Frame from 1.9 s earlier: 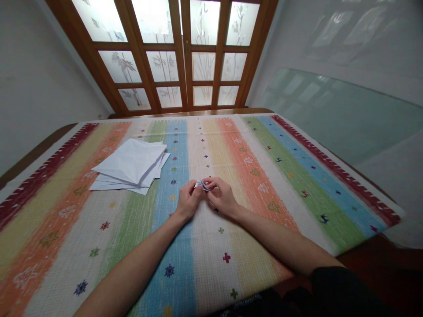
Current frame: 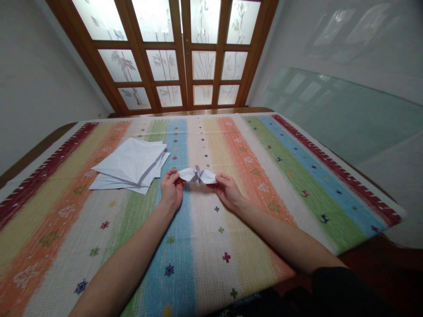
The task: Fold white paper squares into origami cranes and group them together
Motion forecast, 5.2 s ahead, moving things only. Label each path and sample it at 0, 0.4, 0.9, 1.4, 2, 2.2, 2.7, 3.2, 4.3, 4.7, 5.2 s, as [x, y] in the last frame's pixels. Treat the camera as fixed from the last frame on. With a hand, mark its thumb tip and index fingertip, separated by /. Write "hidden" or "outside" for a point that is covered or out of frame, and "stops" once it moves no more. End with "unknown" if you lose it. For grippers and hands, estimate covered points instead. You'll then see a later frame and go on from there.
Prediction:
white origami crane: [198, 176] [198, 179] [201, 178] [194, 179] [198, 183] [200, 183] [208, 177] [202, 183] [198, 182] stops
left hand: [179, 173]/[175, 173] [179, 172]/[176, 171] [206, 183]/[192, 177] [191, 175]/[193, 176] [199, 180]/[198, 180] [195, 178]/[191, 175] [209, 192]/[208, 190] [208, 189]/[201, 179] [198, 180]/[198, 182] stops
right hand: [215, 177]/[217, 182] [211, 178]/[213, 184] [212, 178]/[215, 182] [204, 186]/[206, 191] [200, 179]/[199, 178] [202, 176]/[203, 178] [213, 164]/[209, 162] [208, 181]/[206, 176] [204, 175]/[202, 178] [203, 178]/[202, 181] [202, 178]/[205, 176]

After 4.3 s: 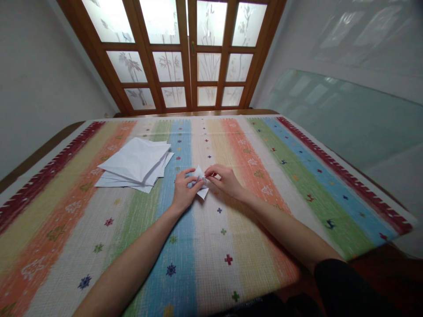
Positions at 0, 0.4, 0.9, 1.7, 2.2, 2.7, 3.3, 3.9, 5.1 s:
white origami crane: [201, 182] [202, 183] [201, 183] [199, 183] [203, 184] [208, 175] [208, 172] [209, 170] [253, 149]
left hand: [202, 180]/[201, 182] [202, 179]/[202, 179] [202, 179]/[203, 181] [206, 189]/[203, 172] [211, 194]/[204, 168] [203, 180]/[200, 178] [205, 185]/[201, 191] [198, 180]/[195, 186] [198, 179]/[200, 176]
right hand: [207, 176]/[205, 179] [207, 178]/[205, 182] [206, 179]/[208, 177] [202, 180]/[202, 182] [206, 174]/[206, 169] [210, 162]/[214, 170] [213, 159]/[213, 164] [222, 157]/[221, 157] [266, 152]/[266, 149]

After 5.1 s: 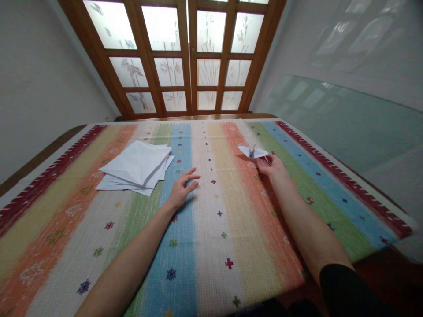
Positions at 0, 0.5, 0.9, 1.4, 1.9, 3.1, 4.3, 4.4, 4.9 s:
white paper square: [137, 162] [137, 162] [137, 162] [138, 159] [206, 178] [212, 184] [211, 179] [208, 184] [206, 191]
left hand: [198, 182]/[200, 179] [194, 179]/[198, 178] [179, 172]/[179, 170] [138, 172]/[139, 168] [219, 206]/[218, 202] [210, 183]/[204, 165] [195, 211]/[196, 177] [191, 206]/[195, 181] [183, 204]/[191, 199]
right hand: [265, 155]/[266, 152] [282, 158]/[275, 158] [272, 160]/[268, 162] [252, 166]/[252, 166] [239, 170]/[238, 163] [217, 206]/[219, 180] [241, 198]/[231, 195] [243, 201]/[233, 198] [232, 196]/[222, 191]

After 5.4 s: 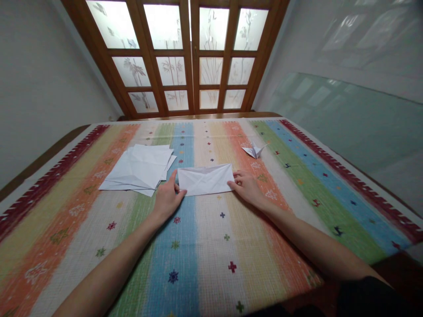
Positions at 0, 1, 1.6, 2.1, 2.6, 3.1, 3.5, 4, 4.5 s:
white paper square: [206, 180] [205, 182] [206, 182] [206, 182] [203, 184] [196, 181] stops
left hand: [184, 190]/[179, 175] [206, 189]/[204, 174] [200, 191]/[194, 173] [191, 190]/[187, 174] [216, 199]/[212, 196] [202, 196]/[199, 197] [200, 188]/[194, 193] [205, 194]/[208, 179] [209, 204]/[204, 180]
right hand: [229, 182]/[232, 190] [201, 200]/[199, 172] [217, 194]/[216, 172] [223, 195]/[221, 178] [219, 195]/[217, 195] [219, 192]/[216, 191] [218, 180]/[222, 184] [211, 185]/[204, 169] [206, 200]/[207, 176]

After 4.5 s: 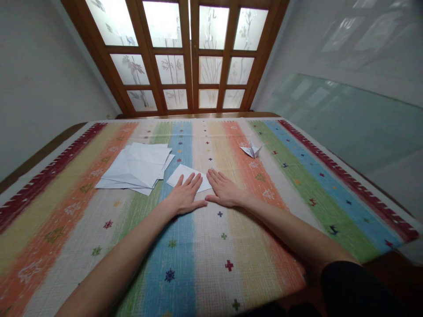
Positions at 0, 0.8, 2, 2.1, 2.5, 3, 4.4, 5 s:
white paper square: [192, 180] [195, 177] [206, 185] [206, 185] [205, 181] stops
left hand: [206, 203]/[202, 179] [198, 191]/[198, 196] [201, 194]/[204, 196] [200, 196]/[204, 197] [204, 189]/[201, 195] [202, 193]/[206, 181] [203, 192]/[203, 175] [200, 186]/[203, 185]
right hand: [204, 199]/[205, 175] [218, 186]/[220, 166] [220, 195]/[214, 193] [221, 194]/[218, 193] [223, 182]/[226, 188] [220, 180]/[224, 182] [221, 201]/[212, 191] [221, 180]/[214, 179]

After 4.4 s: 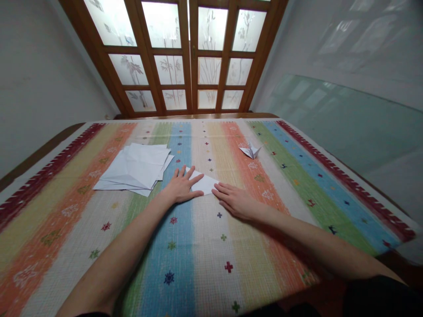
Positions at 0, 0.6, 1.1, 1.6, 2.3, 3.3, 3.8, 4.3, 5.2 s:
white paper square: [203, 182] [204, 181] [204, 178] [202, 177] [210, 175] [200, 182] [204, 189] stops
left hand: [202, 193]/[202, 176] [199, 187]/[202, 186] [200, 174]/[187, 160] [209, 188]/[200, 161] [214, 192]/[200, 163] [194, 180]/[195, 177] [190, 182]/[197, 177] [195, 194]/[197, 195] [207, 202]/[206, 179]
right hand: [220, 202]/[212, 192] [221, 181]/[214, 180] [206, 177]/[207, 171] [202, 186]/[201, 168] [207, 180]/[214, 162] [208, 184]/[201, 170] [216, 182]/[206, 180] [220, 191]/[211, 188] [220, 190]/[214, 182]

